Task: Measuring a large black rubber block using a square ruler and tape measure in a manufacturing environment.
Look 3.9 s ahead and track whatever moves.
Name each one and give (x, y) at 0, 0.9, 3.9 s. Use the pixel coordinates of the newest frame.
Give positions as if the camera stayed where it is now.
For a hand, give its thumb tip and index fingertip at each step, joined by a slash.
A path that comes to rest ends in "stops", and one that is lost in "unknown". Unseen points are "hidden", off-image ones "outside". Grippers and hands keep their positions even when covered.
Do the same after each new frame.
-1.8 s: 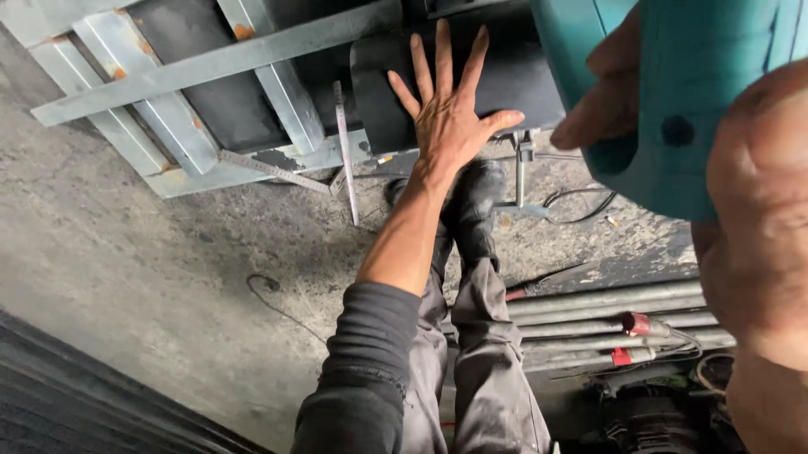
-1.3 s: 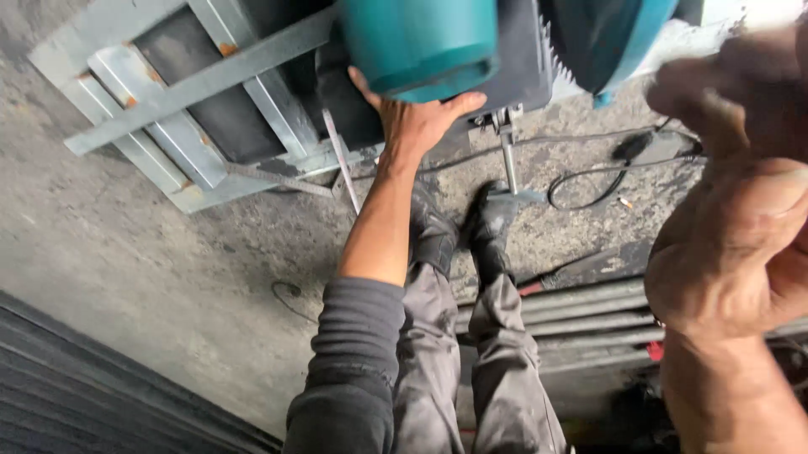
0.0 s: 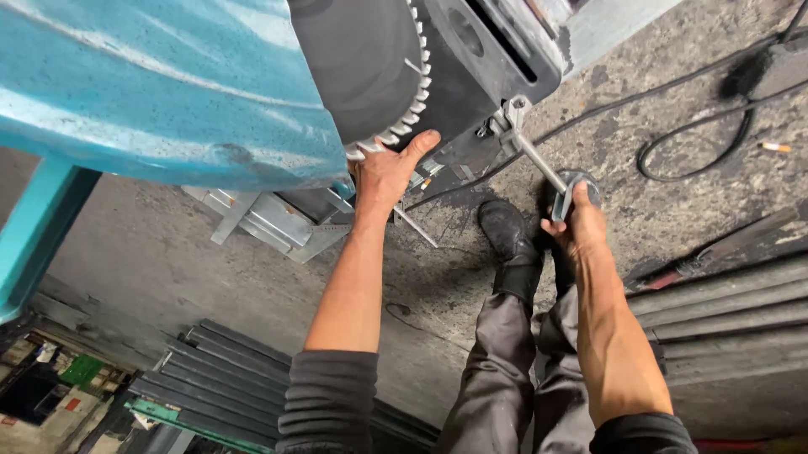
black rubber block with a hole: (410, 139) (395, 133) hidden
metal vise screw with T-handle: (545, 170) (551, 161) (561, 164)
left hand: (434, 140)/(384, 123) (431, 134)/(350, 105) unknown
right hand: (577, 187)/(560, 200) (579, 178)/(556, 190) (550, 207)/(569, 195)

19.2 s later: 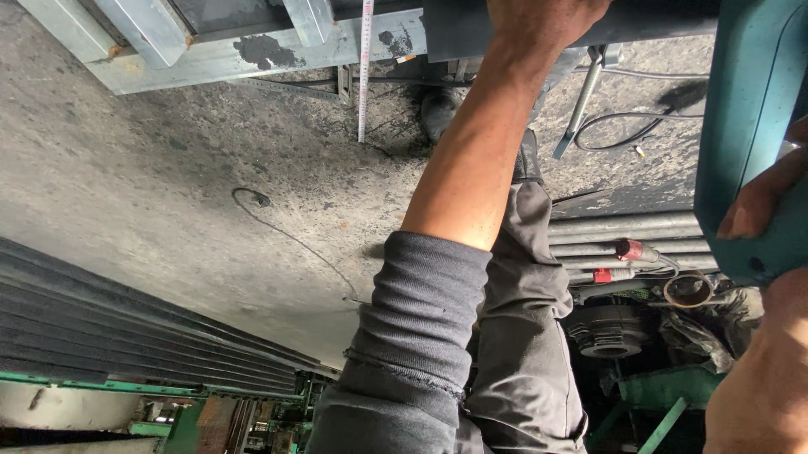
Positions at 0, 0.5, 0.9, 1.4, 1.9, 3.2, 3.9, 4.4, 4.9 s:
black rubber block with a hole: hidden hidden hidden outside hidden outside outside outside (424, 193)
teal chop saw head: (764, 126) (743, 122) (771, 100) outside outside hidden hidden hidden hidden
right hand: (752, 228)/(760, 156) (753, 209)/(756, 150) (773, 202)/outside outside unknown

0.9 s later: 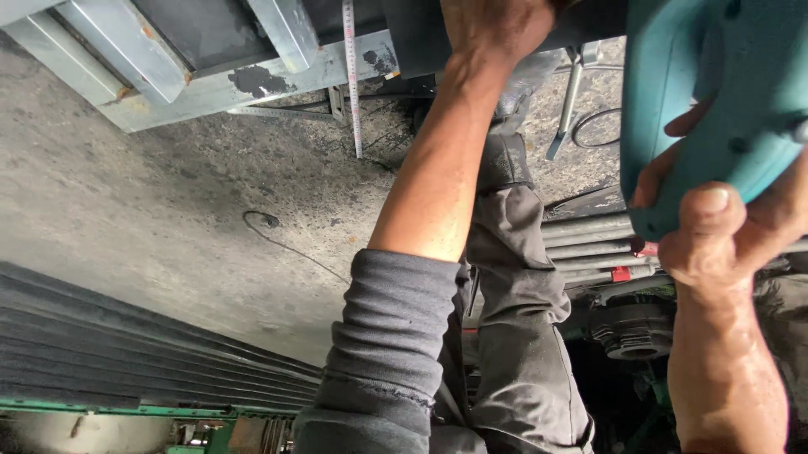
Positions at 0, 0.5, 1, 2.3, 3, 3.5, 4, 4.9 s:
black rubber block with a hole: hidden outside hidden outside outside outside (409, 210) (799, 393)
teal chop saw head: (713, 101) outside outside hidden hidden hidden hidden hidden
right hand: (706, 204)/(765, 98) outside unknown

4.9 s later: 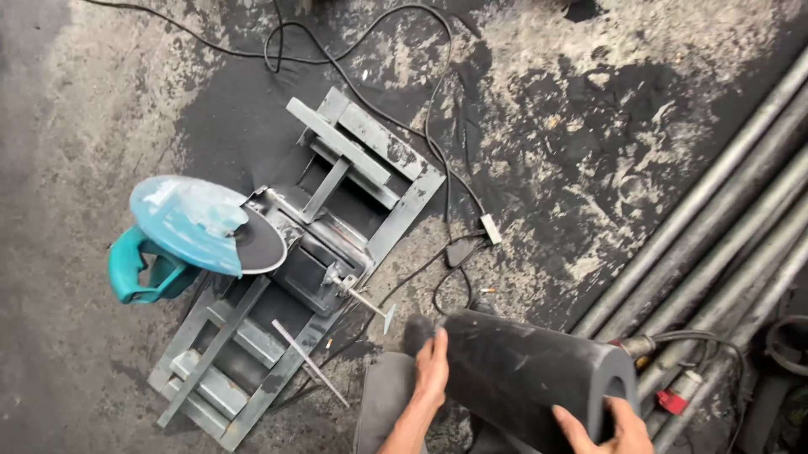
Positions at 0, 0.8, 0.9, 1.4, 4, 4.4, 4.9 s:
black rubber block with a hole: (530, 378) outside outside outside hidden hidden hidden
white measuring tape strip: (311, 363) (311, 363) (311, 363) (311, 363) hidden (335, 362) (349, 356)
left hand: (441, 333)/(445, 336) (528, 181)/(533, 207) (537, 174)/(537, 195) (618, 85)/(636, 105) (343, 369)/(337, 373) (338, 351)/(317, 361) (375, 371)/(373, 375)
right hand: (561, 414)/(595, 394) outside outside outside (412, 230)/(394, 242) (413, 232)/(400, 247) (412, 234)/(391, 248)

